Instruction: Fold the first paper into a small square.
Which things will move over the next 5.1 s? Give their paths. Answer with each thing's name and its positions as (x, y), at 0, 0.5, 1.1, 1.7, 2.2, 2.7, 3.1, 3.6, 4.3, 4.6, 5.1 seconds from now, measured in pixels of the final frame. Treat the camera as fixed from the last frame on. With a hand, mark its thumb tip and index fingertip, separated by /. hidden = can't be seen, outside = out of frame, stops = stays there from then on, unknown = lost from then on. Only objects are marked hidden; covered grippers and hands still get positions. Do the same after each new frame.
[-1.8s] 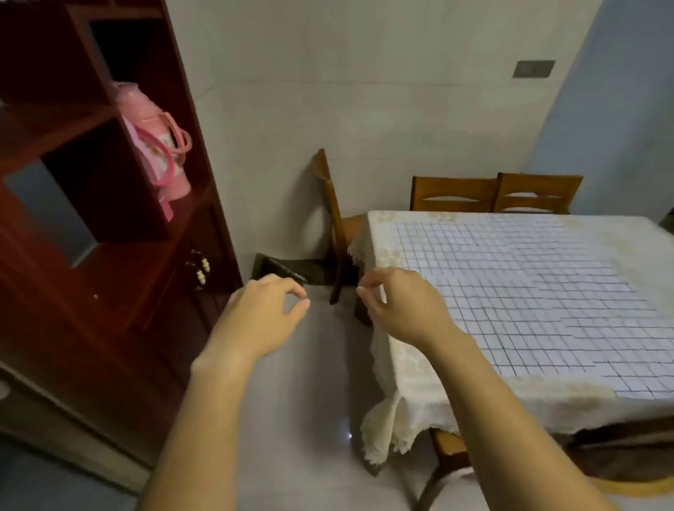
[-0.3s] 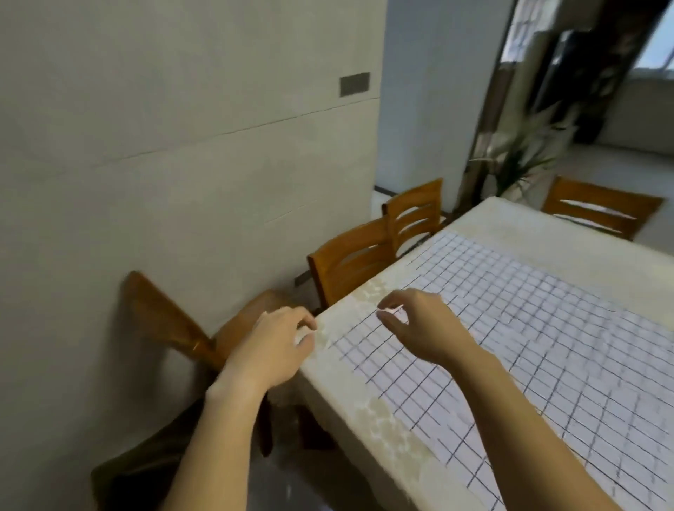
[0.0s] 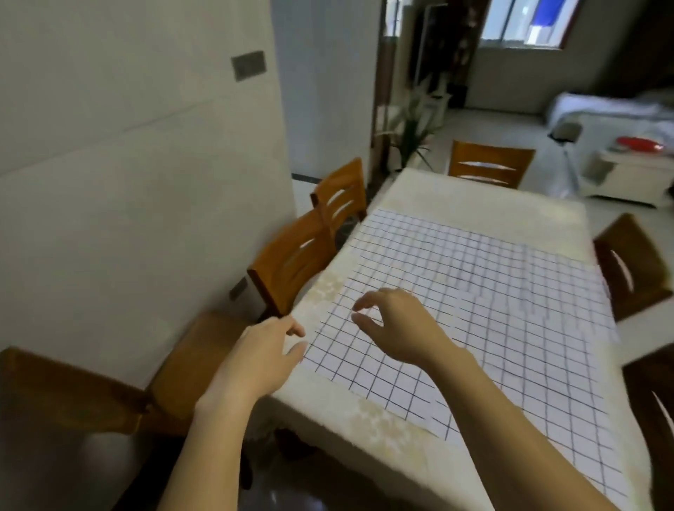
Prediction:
white grid-patterned sheet: (384, 350) (384, 350) (384, 350) (383, 328) (381, 327) (371, 325) (354, 324) (359, 324) (361, 322) (364, 322) (366, 317)
left hand: (304, 339)/(306, 331) (324, 296)/(327, 290) (369, 296)/(369, 280) (375, 306)/(375, 285) (371, 302)/(372, 285) (352, 302)/(351, 287) (365, 298)/(370, 286) (365, 297)/(364, 281) (373, 315)/(377, 294) (375, 311)/(374, 290) (382, 309)/(374, 290)
right hand: (352, 312)/(353, 307) (366, 289)/(368, 289) (421, 294)/(426, 291) (397, 316)/(411, 301) (393, 313)/(411, 302) (369, 316)/(394, 307) (361, 309)/(374, 294) (367, 320)/(395, 315) (406, 304)/(422, 293) (430, 327)/(460, 336) (433, 317)/(434, 328)

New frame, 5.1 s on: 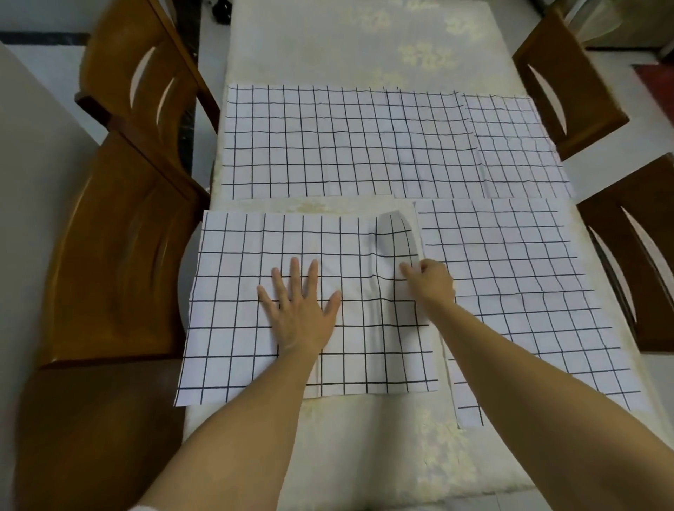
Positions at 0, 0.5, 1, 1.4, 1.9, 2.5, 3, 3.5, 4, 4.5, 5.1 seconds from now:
white grid-patterned sheet: (312, 299) (358, 288) (351, 284) (349, 285) (351, 284) (354, 283) (350, 281) (307, 278) (300, 287) (293, 287) (292, 287)
left hand: (336, 289)/(309, 259) (358, 279)/(348, 246) (345, 273)/(333, 240) (308, 269)/(297, 237) (358, 281)/(345, 242) (357, 280)/(346, 241) (353, 276)/(344, 239) (244, 227)/(273, 227) (251, 267)/(245, 260) (253, 289)/(224, 263) (250, 291)/(228, 260)
right hand: (405, 265)/(410, 278) (454, 245)/(481, 236) (361, 276)/(370, 246) (415, 267)/(438, 241) (435, 252)/(452, 258) (454, 257)/(465, 280) (398, 221)/(405, 254) (260, 248)/(260, 250) (323, 299)/(328, 263) (300, 293)/(308, 256) (313, 285)/(324, 253)

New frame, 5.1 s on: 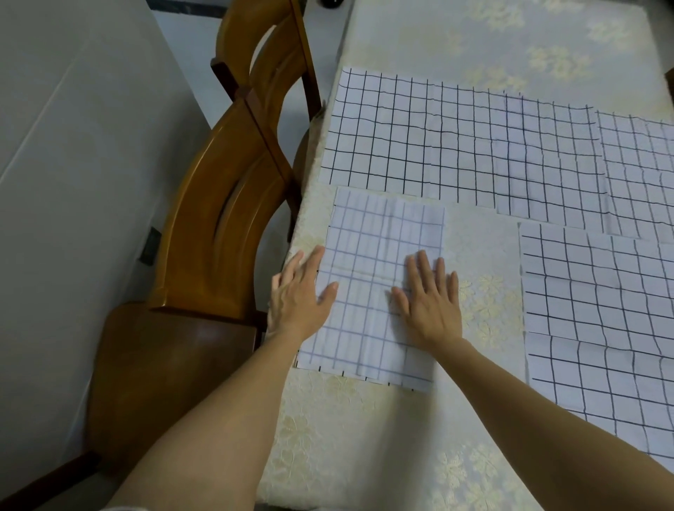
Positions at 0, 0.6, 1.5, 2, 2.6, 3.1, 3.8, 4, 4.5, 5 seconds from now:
white grid-patterned sheet: (376, 284) (379, 284) (424, 334) (407, 316) (409, 306) (407, 300) (419, 304) (413, 300) stops
left hand: (333, 279)/(318, 244) (361, 256)/(346, 223) (429, 282)/(410, 265) (374, 247)/(367, 241) (362, 225)/(353, 232) (402, 269)/(406, 240) (378, 257)/(372, 220) (408, 287)/(410, 252) (409, 291)/(408, 256) (413, 293)/(414, 260)
right hand: (398, 288)/(413, 257) (430, 289)/(446, 295) (476, 292)/(484, 299) (475, 272)/(479, 271) (488, 268)/(491, 264) (414, 273)/(423, 250) (458, 284)/(489, 256) (479, 294)/(510, 280) (496, 309)/(504, 332) (498, 319)/(509, 341)

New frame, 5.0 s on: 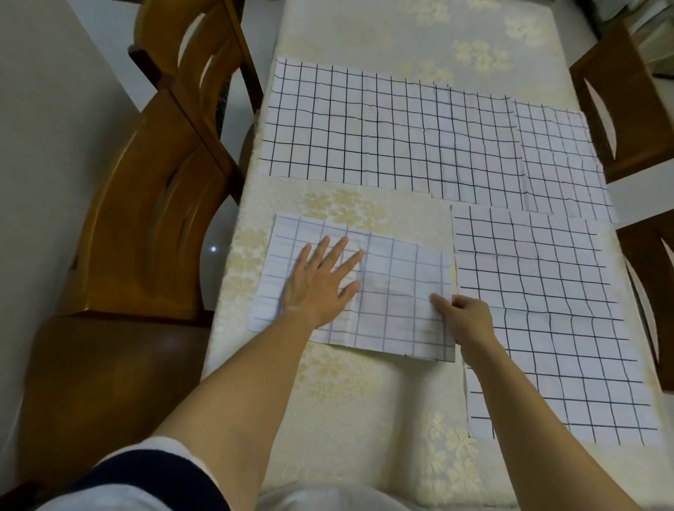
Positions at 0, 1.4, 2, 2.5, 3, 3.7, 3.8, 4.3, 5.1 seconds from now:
white grid-patterned sheet: (356, 288) (313, 281) (315, 279) (319, 280) (320, 283) (353, 304) (354, 300) (363, 285) (356, 283)
left hand: (356, 278)/(355, 246) (281, 254)/(276, 242) (321, 275)/(324, 243) (342, 273)/(325, 217) (352, 270)/(365, 258) (359, 241)/(349, 239) (348, 234)/(331, 235) (318, 232)/(308, 222) (320, 263)/(305, 229)
right hand: (433, 295)/(443, 314) (331, 291)/(340, 257) (320, 308)/(342, 265) (350, 297)/(372, 280) (354, 294)/(362, 301) (393, 271)/(391, 281) (394, 269)/(393, 279) (414, 242)/(421, 230) (386, 270)/(408, 244)

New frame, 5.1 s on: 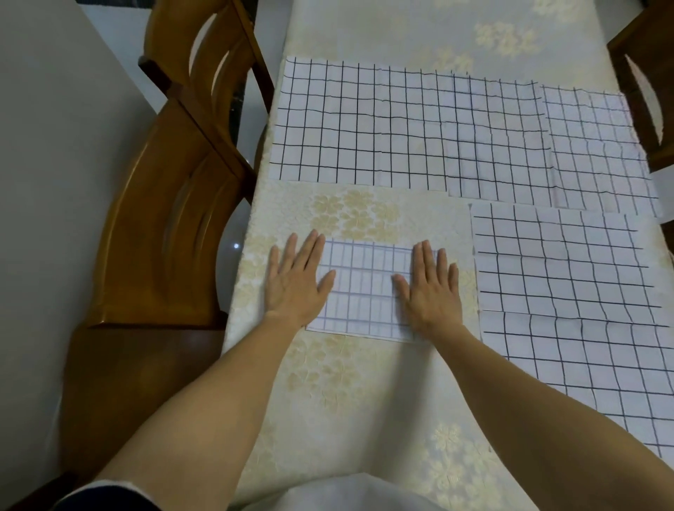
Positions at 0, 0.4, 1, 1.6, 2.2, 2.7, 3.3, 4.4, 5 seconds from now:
white grid-patterned sheet: (369, 289) (373, 291) (375, 290) (380, 291) (377, 288) (373, 288) (340, 282) (343, 291) (342, 315)
left hand: (330, 269)/(315, 235) (361, 265)/(354, 232) (361, 262)/(356, 226) (369, 272)/(368, 239) (383, 304)/(365, 242) (364, 331)/(363, 243) (321, 252)/(315, 243) (360, 276)/(368, 246) (363, 266)/(351, 243)
right hand: (400, 275)/(423, 247) (371, 269)/(382, 242) (428, 248)/(447, 243) (415, 277)/(422, 293) (424, 282)/(419, 294) (411, 280)/(402, 284) (307, 294)/(331, 251) (341, 327)/(367, 289) (363, 299)/(369, 301)

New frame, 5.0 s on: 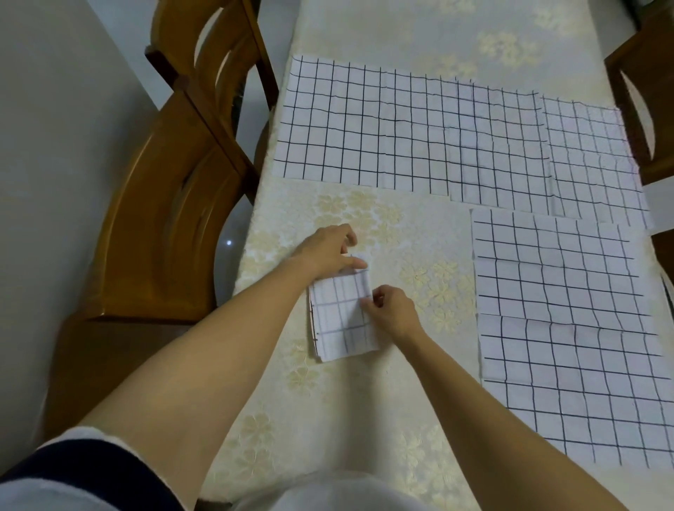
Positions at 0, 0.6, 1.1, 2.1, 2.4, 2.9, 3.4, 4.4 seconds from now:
white grid-patterned sheet: (343, 314) (362, 299) (365, 298) (363, 302) stops
left hand: (365, 266)/(354, 243) (331, 261)/(312, 274) (323, 276)/(324, 250) (352, 298)/(356, 267) (349, 296)/(341, 257) (354, 286)/(354, 248) (347, 294)/(339, 257) (322, 300)/(322, 266)
right hand: (364, 299)/(370, 301) (401, 268)/(408, 289) (405, 274)/(416, 252) (361, 298)/(367, 267) (373, 297)/(396, 267) (360, 288)/(372, 254) (372, 301)/(395, 268) (390, 307)/(402, 277)

